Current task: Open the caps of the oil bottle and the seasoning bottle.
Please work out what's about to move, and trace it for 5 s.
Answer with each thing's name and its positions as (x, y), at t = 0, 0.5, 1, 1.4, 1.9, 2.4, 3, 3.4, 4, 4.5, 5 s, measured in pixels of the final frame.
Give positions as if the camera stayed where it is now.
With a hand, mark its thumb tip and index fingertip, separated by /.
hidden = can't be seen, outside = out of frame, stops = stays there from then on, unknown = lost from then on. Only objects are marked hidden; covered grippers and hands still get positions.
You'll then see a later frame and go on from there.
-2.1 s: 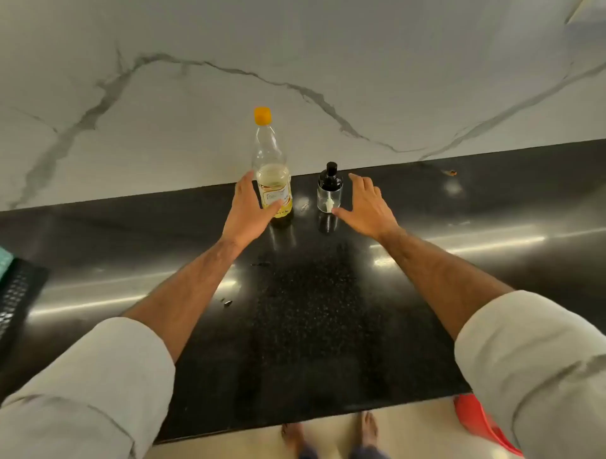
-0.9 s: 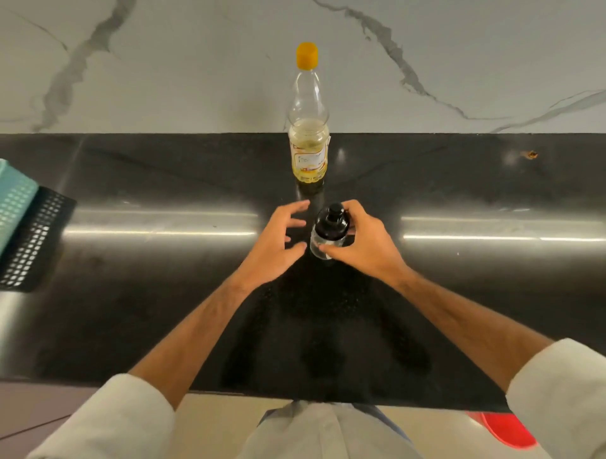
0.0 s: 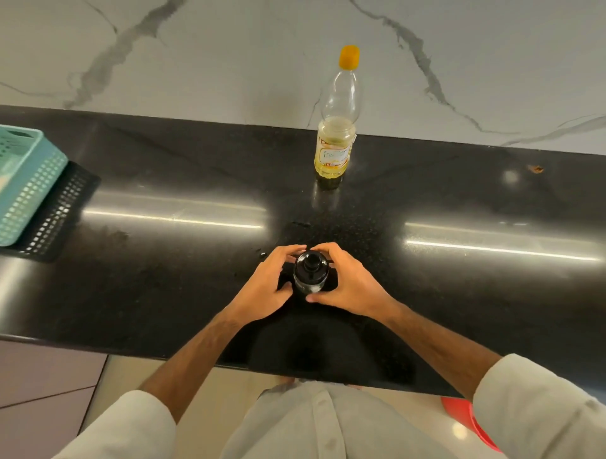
clear plastic oil bottle: (337, 125) (337, 125) (344, 129) (391, 185) (423, 270) (428, 285) (429, 290) (429, 289) (427, 285) (427, 283) (426, 274)
yellow bottle cap: (350, 52) (350, 52) (363, 67) (424, 121) (463, 227) (462, 237) (466, 235) (473, 240) (476, 267) (449, 291) (447, 292)
left hand: (290, 282)/(301, 246) (320, 125)/(307, 98) (332, 124)/(326, 99) (388, 189)/(382, 136) (432, 286)/(417, 220) (454, 291)/(443, 232) (460, 290)/(453, 243) (459, 290)/(450, 241) (453, 286)/(446, 240) (452, 283)/(446, 239) (352, 302)/(342, 259)
right hand: (311, 299)/(312, 251) (340, 137)/(367, 93) (343, 142)/(367, 98) (388, 202)/(420, 155) (424, 291)/(455, 246) (491, 260)/(490, 222) (462, 247)/(461, 238) (459, 253)/(464, 233) (471, 276)/(487, 273) (442, 302)/(452, 288) (459, 343)/(459, 345)

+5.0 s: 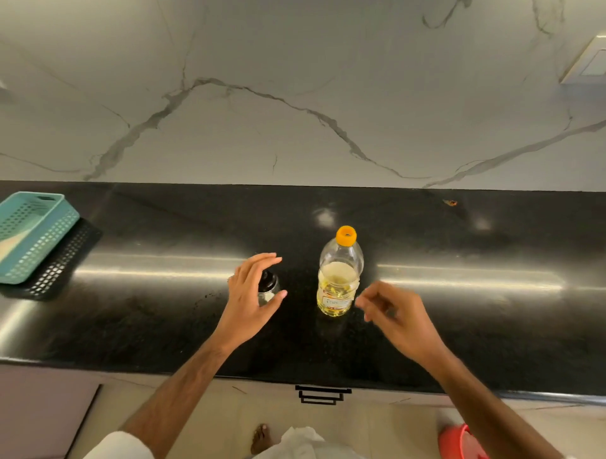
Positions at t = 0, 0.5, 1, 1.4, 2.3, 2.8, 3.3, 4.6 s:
glass seasoning bottle with black collar: (268, 289) (259, 292) (260, 290) (259, 288) (259, 288) (259, 288) (259, 288) (285, 274)
black seasoning bottle lid: (267, 278) (257, 276) (259, 271) (232, 260) (199, 275) (196, 277) hidden (184, 294)
left hand: (284, 293)/(275, 260) (265, 302)/(251, 273) (265, 297)/(254, 270) (236, 276)/(225, 247) (199, 290)/(203, 266) (204, 292)/(204, 260) (216, 296)/(213, 266) (301, 293)/(289, 264)
right hand: (354, 308)/(354, 309) (260, 291)/(257, 271) (251, 267)/(256, 260) (235, 252)/(235, 250) (255, 263)/(250, 260) (260, 264)/(255, 261) (264, 274)/(258, 269) (331, 292)/(357, 252)

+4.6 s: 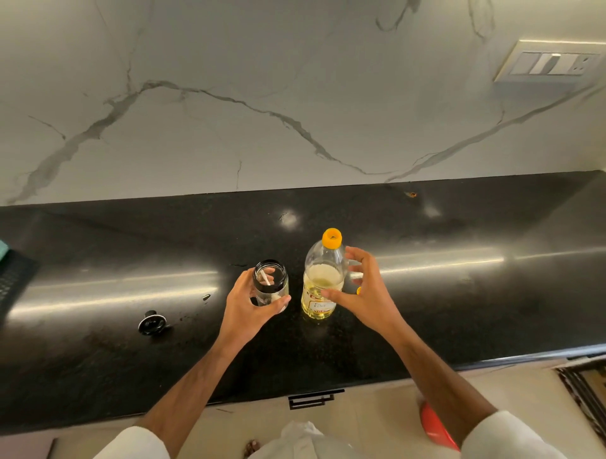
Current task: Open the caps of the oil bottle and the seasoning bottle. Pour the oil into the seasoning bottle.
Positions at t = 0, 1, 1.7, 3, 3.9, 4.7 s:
clear plastic oil bottle: (324, 276) (345, 235) (359, 154) outside outside outside
glass seasoning bottle with black collar: (271, 284) (297, 255) (283, 222) (358, 93) (389, 73) (388, 49)
left hand: (289, 301)/(273, 272) (318, 266)/(300, 236) (309, 210)/(313, 180) unknown
right hand: (321, 296)/(341, 253) (336, 255)/(345, 201) (362, 203)/(360, 104) (553, 33)/outside unknown

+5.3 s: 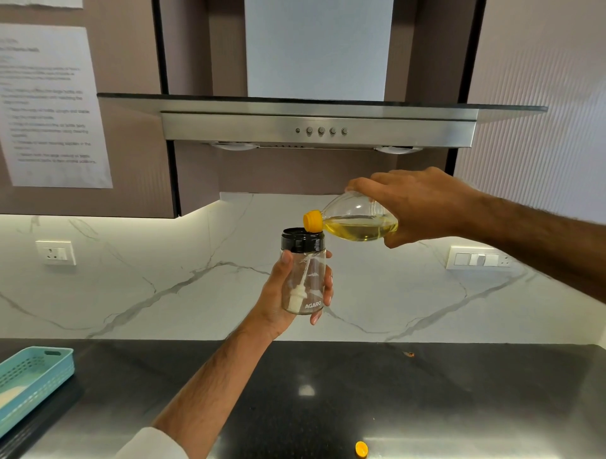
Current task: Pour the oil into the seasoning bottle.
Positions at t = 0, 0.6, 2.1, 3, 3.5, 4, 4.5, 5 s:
clear plastic oil bottle: (358, 217) (358, 216) (358, 208) (356, 206) (357, 205) stops
left hand: (297, 251)/(331, 255) (297, 250)/(331, 254) (297, 244)/(331, 247) (295, 242)/(329, 246) stops
right hand: (376, 244)/(344, 181) (377, 241)/(343, 179) (381, 238)/(345, 175) (379, 235)/(343, 171) (379, 232)/(343, 170) (381, 230)/(345, 168) stops

